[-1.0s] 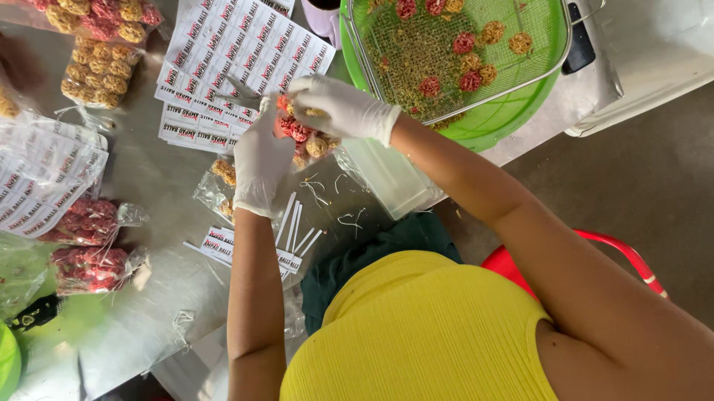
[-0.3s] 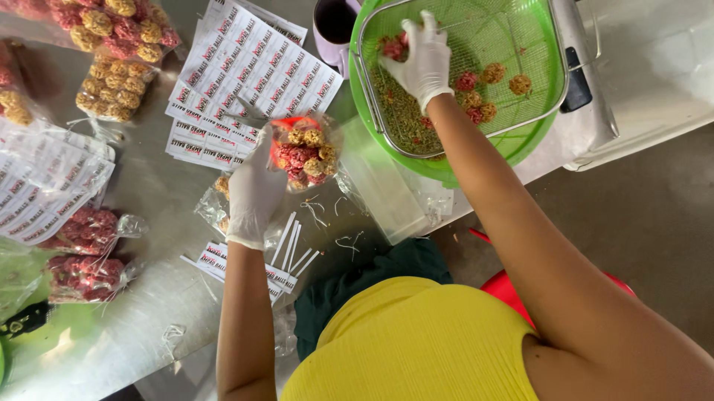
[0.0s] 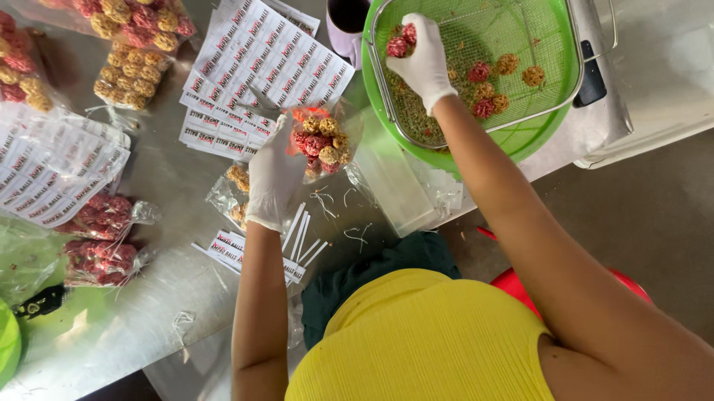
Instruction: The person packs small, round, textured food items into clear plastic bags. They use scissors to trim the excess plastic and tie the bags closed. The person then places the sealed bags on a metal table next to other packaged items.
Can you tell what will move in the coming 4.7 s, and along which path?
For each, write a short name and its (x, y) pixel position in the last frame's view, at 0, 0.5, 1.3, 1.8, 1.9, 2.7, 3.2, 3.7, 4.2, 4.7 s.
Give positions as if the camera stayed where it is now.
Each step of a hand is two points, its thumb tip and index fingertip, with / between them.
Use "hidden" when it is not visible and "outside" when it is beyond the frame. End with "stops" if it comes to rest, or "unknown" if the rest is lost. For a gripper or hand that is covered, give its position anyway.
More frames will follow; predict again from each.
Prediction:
clear bag of red and yellow balls: (320, 143) (323, 159) (334, 148) (333, 150) (334, 150) (337, 148) (330, 147) (331, 151) (318, 151) (312, 147)
handful of mostly red puffed balls: (402, 41) (315, 139) hidden hidden hidden hidden hidden hidden hidden hidden
red puffed ball: (442, 111) (442, 111) (416, 110) hidden hidden hidden hidden hidden hidden hidden
yellow puffed ball: (500, 102) (500, 102) (500, 102) (500, 102) (500, 102) (500, 102) (435, 109) (360, 117) hidden hidden
red puffed ball: (484, 108) (484, 108) (484, 108) (484, 108) (484, 108) (484, 108) (484, 108) (484, 108) (399, 63) hidden
left hand: (296, 155)/(287, 109) (308, 167)/(292, 124) (317, 170)/(301, 115) (305, 172)/(295, 114) (306, 171)/(298, 114) (311, 168)/(298, 110) (317, 159)/(302, 107) (315, 161)/(303, 107) (301, 165)/(285, 110) (302, 161)/(281, 111)
right hand: (374, 57)/(393, 13) (313, 157)/(316, 123) (405, 123)/(404, 98) (480, 38)/(521, 15) (463, 59)/(489, 37) (380, 130)/(374, 105) (425, 119)/(419, 81) (349, 118)/(346, 104) (381, 52)/(378, 34) (342, 124)/(350, 108)

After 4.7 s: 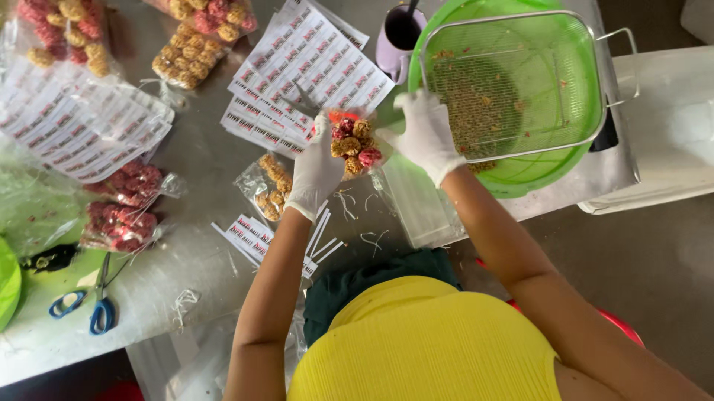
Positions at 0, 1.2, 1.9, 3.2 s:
clear bag of red and yellow balls: (354, 145) (327, 153) (85, 50) outside
lilac mug with spoon: (400, 39) (400, 39) (400, 39) (347, 72)
left hand: (336, 160)/(324, 111) (303, 166)/(306, 123) (26, 38)/(40, 43) (305, 85)/outside
right hand: (382, 129)/(392, 116) (355, 135)/(360, 139) (283, 99)/(292, 78) (374, 134)/(370, 132)

